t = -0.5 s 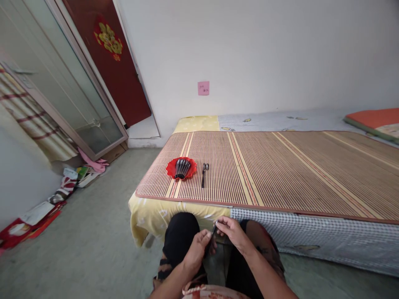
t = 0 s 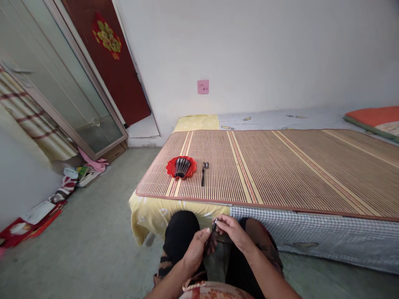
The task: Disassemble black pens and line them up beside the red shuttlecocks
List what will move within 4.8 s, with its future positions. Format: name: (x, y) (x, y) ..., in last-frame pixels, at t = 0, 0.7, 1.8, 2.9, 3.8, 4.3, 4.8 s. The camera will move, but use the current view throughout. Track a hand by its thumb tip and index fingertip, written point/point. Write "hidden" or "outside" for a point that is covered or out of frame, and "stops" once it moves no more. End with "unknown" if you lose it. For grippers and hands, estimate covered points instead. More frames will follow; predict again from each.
black pen: (212, 233) (214, 232) (212, 230) (208, 236) (209, 181) stops
left hand: (211, 228)/(215, 239) (214, 230)/(216, 242) (216, 235)/(214, 237) (208, 227)/(215, 238) (203, 222)/(215, 231) stops
right hand: (215, 221)/(213, 223) (219, 218)/(217, 218) (223, 213)/(221, 214) (208, 222)/(209, 225) (209, 172)/(212, 173) (208, 174)/(208, 172) (213, 192)/(210, 182)

